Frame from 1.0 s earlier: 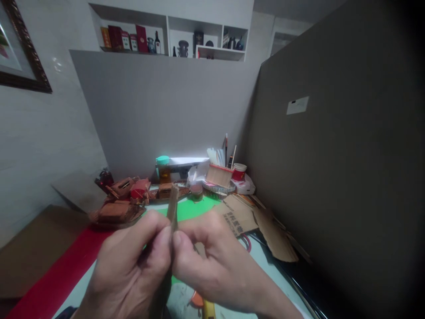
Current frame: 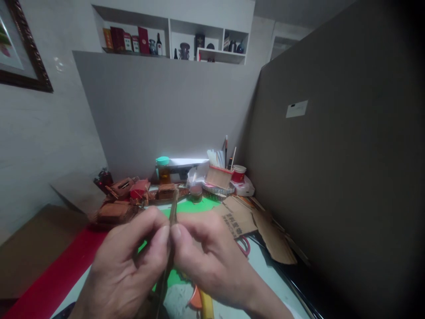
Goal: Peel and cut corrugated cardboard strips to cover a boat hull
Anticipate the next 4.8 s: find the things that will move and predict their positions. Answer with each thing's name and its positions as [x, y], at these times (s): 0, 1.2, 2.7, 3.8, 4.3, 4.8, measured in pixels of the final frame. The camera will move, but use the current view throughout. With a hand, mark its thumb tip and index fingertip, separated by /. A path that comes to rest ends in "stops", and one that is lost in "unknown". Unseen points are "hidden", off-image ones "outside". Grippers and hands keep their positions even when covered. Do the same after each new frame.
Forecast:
corrugated cardboard strip: [169, 250] [169, 253] [171, 260] [168, 239] [168, 220] [148, 245]
left hand: [165, 224]/[169, 249] [169, 228]/[166, 250] [165, 232]/[167, 263] unknown
right hand: [170, 233]/[189, 255] [172, 228]/[188, 257] [170, 233]/[191, 266] [172, 242]/[177, 262] [170, 245]/[161, 259] [178, 227]/[168, 257]

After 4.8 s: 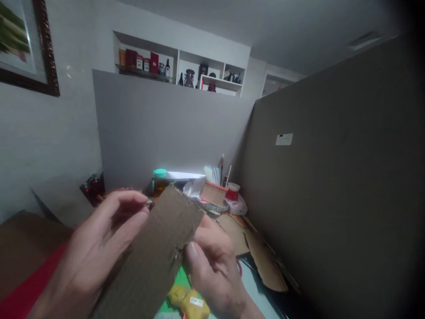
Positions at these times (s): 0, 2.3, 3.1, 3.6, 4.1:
corrugated cardboard strip: [151, 259] [180, 280] [199, 257] [198, 257] [179, 209]
left hand: [148, 210]/[147, 205] [170, 237]/[156, 280] [161, 255]/[159, 288] unknown
right hand: [182, 243]/[171, 271] [228, 196]/[226, 201] [240, 189]/[238, 195] [220, 198]/[221, 192] [177, 249]/[181, 260]

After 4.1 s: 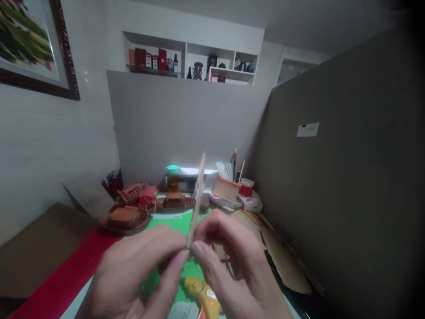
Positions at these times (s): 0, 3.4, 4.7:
corrugated cardboard strip: [197, 206] [177, 192] [178, 198]
right hand: [196, 246]/[201, 258] [189, 260]/[204, 262] [191, 274]/[198, 264]

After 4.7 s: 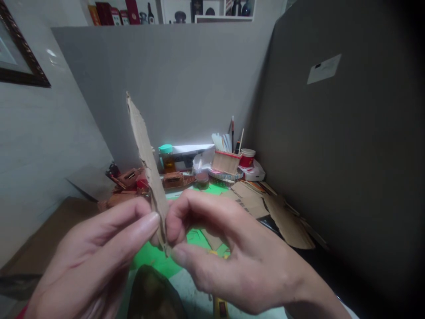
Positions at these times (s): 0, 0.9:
left hand: [158, 211]/[160, 210] [163, 221]/[154, 221]
right hand: [171, 258]/[177, 248] [173, 256]/[184, 257]

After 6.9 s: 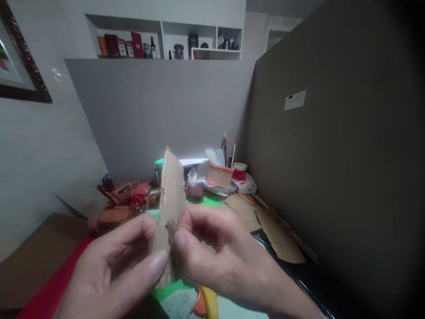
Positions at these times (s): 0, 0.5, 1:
corrugated cardboard strip: [171, 208] [166, 200] [163, 192]
thin brown paper liner piece: [174, 246] [192, 239] [209, 228]
right hand: [173, 247]/[189, 256] [176, 222]/[207, 237] [211, 201]/[224, 222]

